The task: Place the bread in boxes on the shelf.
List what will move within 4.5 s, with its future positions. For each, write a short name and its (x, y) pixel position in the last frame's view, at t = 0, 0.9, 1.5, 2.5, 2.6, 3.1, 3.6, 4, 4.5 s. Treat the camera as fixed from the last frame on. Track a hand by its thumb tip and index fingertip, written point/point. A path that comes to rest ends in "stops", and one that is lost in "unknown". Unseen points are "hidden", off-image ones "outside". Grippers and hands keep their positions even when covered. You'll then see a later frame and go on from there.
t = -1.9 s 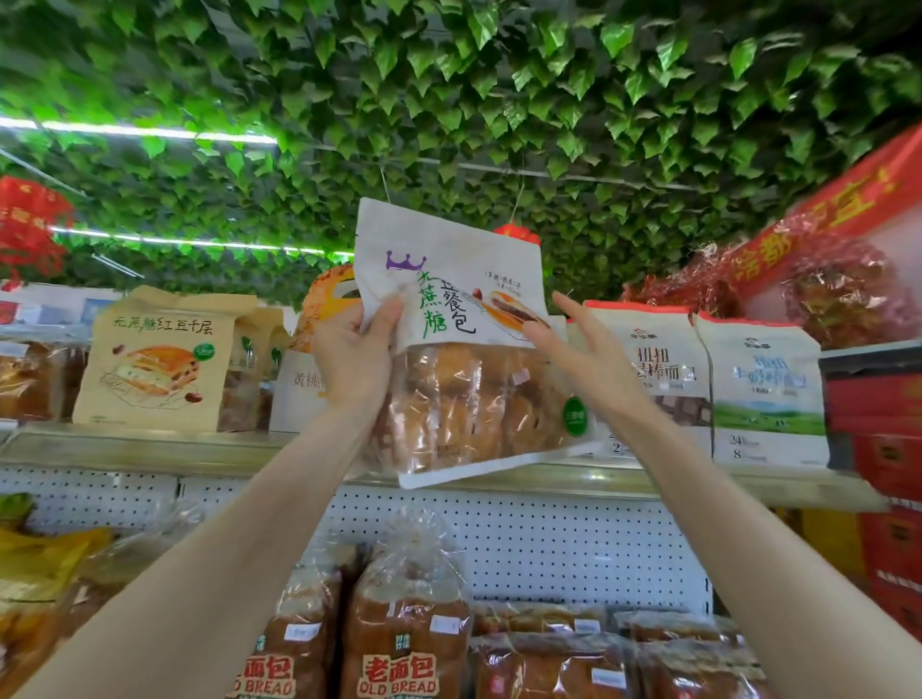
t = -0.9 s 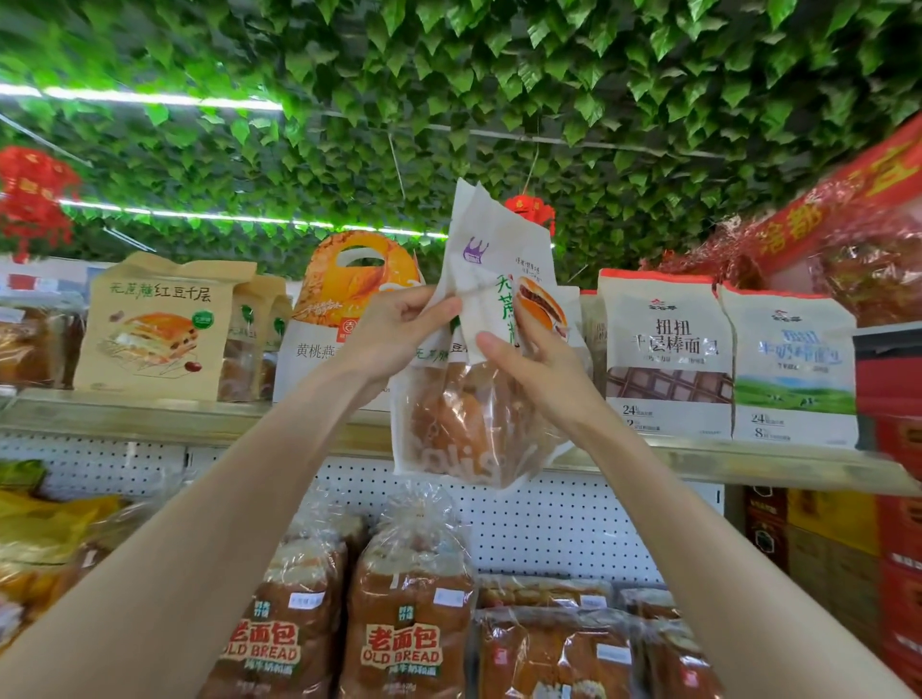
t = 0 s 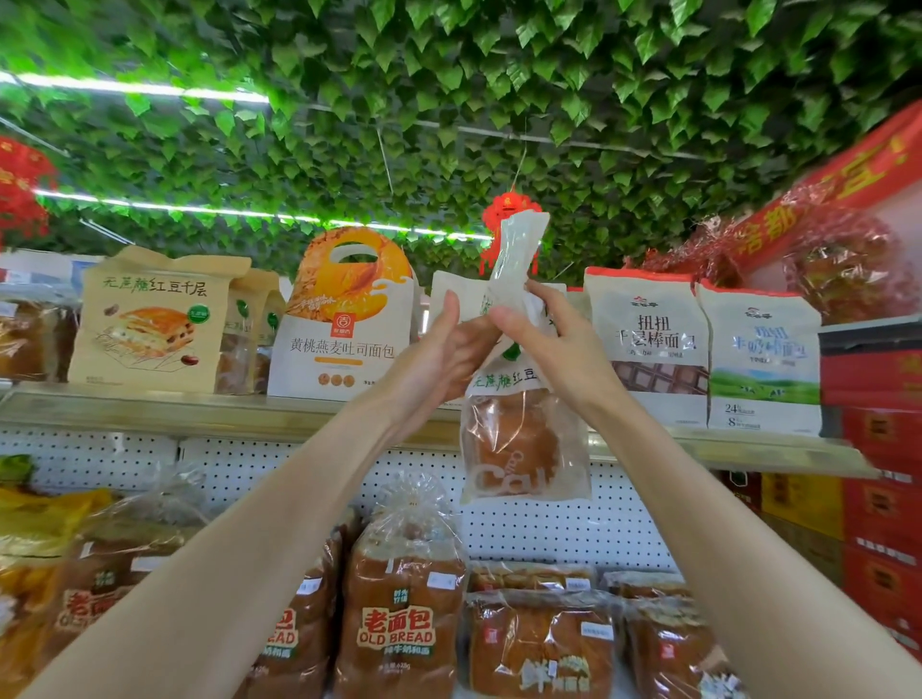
white red bean bun bag: (519, 360) (524, 362) (475, 320) (500, 297) (499, 297) (505, 321) (504, 337) stops
left hand: (460, 293)/(515, 311) (478, 296)/(417, 278) (380, 258)/(354, 280) (446, 321)/(437, 267) (446, 322)/(436, 272) (460, 343)/(450, 299) (464, 355)/(432, 295) (443, 373)/(435, 313) (439, 373)/(431, 326)
right hand: (499, 301)/(523, 266) (636, 274)/(617, 307) (564, 276)/(566, 273) (556, 333)/(604, 282) (555, 333)/(598, 282) (557, 351)/(595, 306) (555, 368)/(594, 324) (546, 375)/(571, 329) (546, 378)/(566, 333)

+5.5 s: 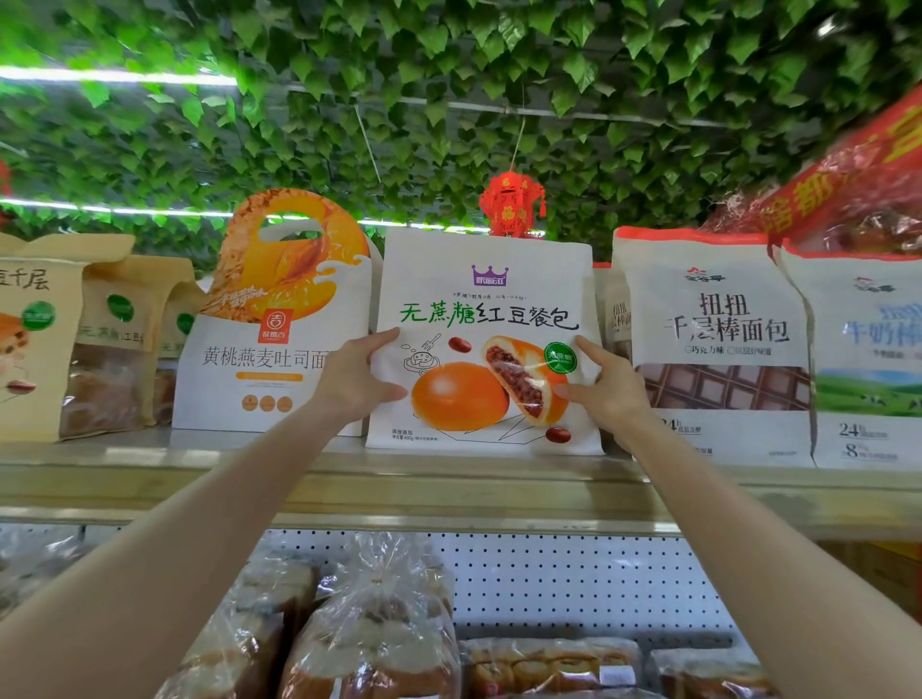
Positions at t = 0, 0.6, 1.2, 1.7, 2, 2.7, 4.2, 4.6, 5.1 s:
white red bean bun bag: (486, 346) (485, 343) (490, 326) stops
left hand: (406, 393)/(394, 329) (408, 389)/(391, 330) (465, 383)/(455, 357) outside outside outside unknown
right hand: (553, 384)/(576, 334) (548, 378)/(576, 333) (612, 401)/(633, 364) outside outside outside unknown

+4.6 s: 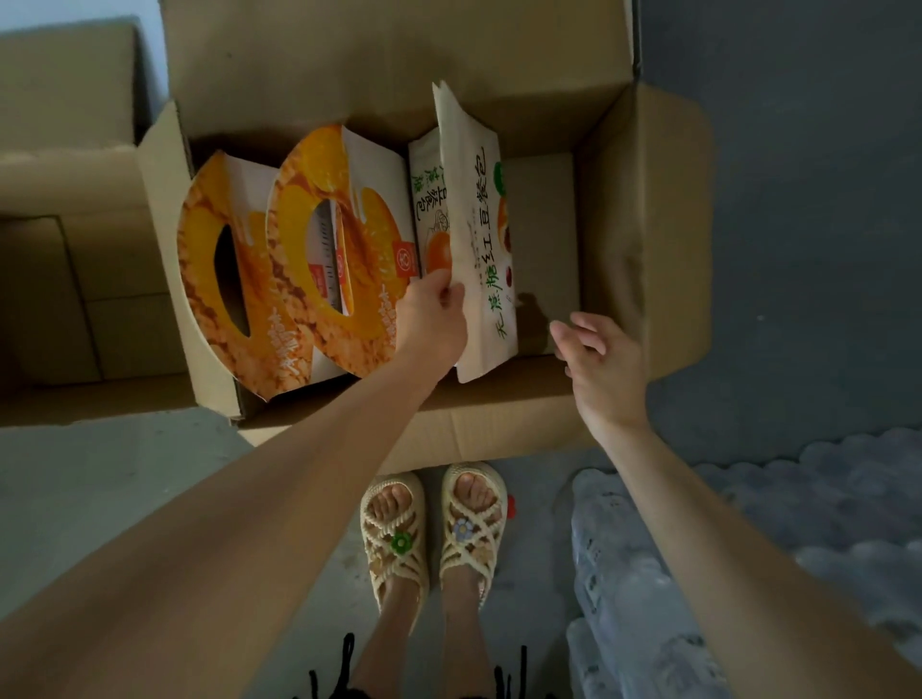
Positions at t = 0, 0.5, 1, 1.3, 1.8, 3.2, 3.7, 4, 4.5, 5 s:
white red bean bun bag: (467, 238) (467, 231) (198, 197) hidden hidden hidden hidden hidden hidden hidden
left hand: (451, 282)/(464, 298) (434, 269)/(448, 301) unknown
right hand: (555, 316)/(566, 312) (558, 292)/(574, 281) unknown

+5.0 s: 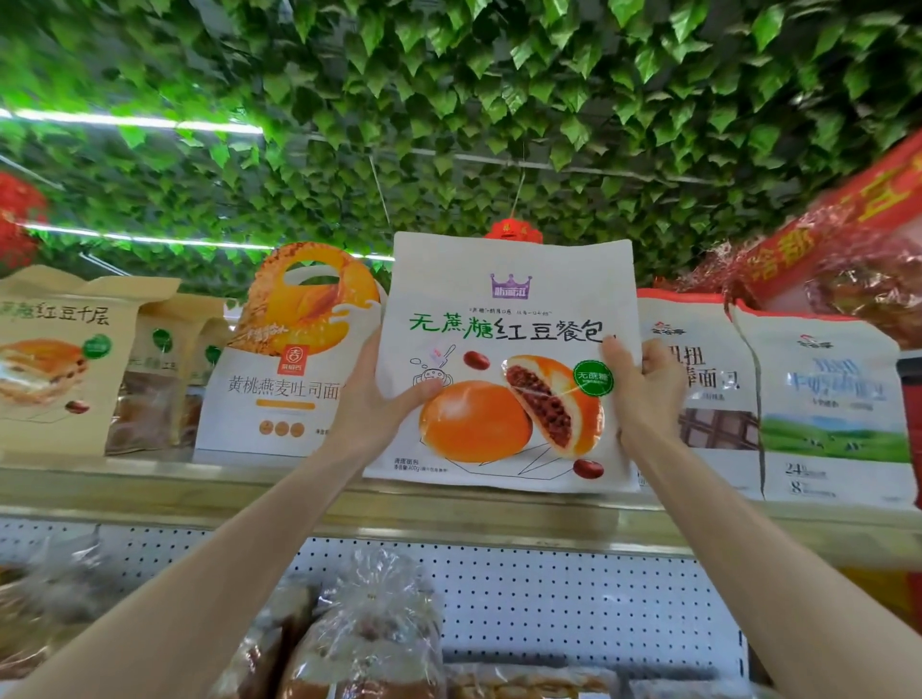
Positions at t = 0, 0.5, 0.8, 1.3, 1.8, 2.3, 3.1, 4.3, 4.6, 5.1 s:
white red bean bun bag: (507, 365) (505, 373) (504, 372) (500, 369) (496, 377) (496, 377) (494, 378) (490, 377) (489, 376) (490, 369)
left hand: (444, 377)/(399, 316) (436, 407)/(396, 342) (428, 431)/(385, 356) (424, 428)/(388, 360) (419, 438)/(382, 370) (415, 431)/(398, 345) (416, 432)/(408, 356) (412, 431)/(406, 360) (411, 431)/(402, 356) (432, 436)/(396, 373)
right hand: (609, 333)/(620, 358) (578, 385)/(626, 337) (577, 441)/(630, 359) (569, 439)/(618, 358) (561, 450)/(611, 375) (561, 432)/(597, 363) (559, 428)/(590, 368) (552, 427)/(582, 371) (553, 430)/(586, 371) (581, 426)/(623, 385)

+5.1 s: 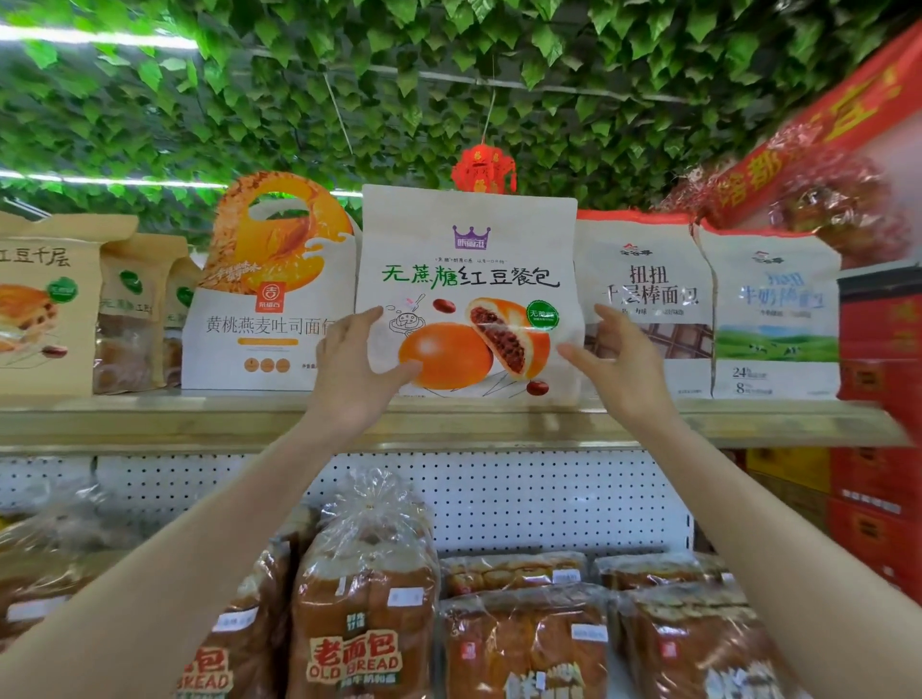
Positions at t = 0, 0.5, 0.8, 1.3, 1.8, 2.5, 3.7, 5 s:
left hand: (418, 357)/(380, 301) (563, 434)/(519, 374) (722, 616)/(660, 544) outside outside outside outside outside
right hand: (556, 341)/(595, 303) (678, 415)/(691, 374) (820, 591)/(800, 535) outside outside outside outside outside

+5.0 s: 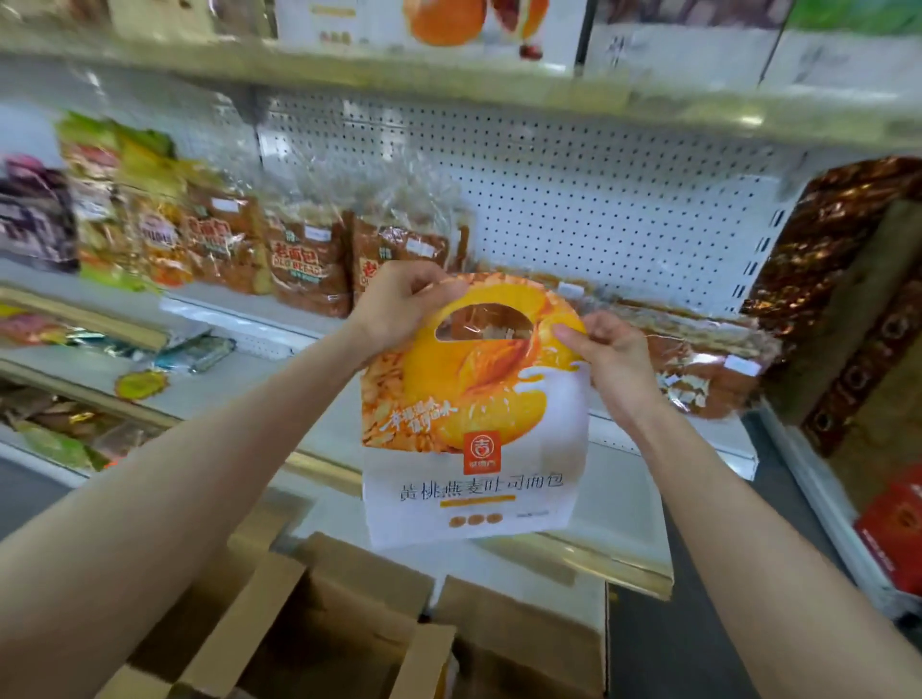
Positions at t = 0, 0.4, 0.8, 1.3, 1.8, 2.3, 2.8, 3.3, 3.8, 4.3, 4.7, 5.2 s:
orange and white peach oat toast bag: (478, 411) (516, 323) (453, 239) (185, 104) (152, 27) outside outside outside outside outside outside outside
left hand: (462, 282)/(451, 307) (438, 223)/(425, 239) (336, 91)/(339, 105) outside outside/(24, 8) outside outside outside outside outside outside outside
right hand: (553, 335)/(575, 340) (622, 194)/(648, 208) (581, 129)/(582, 126) (291, 5)/(285, 23) outside outside outside outside outside outside outside outside

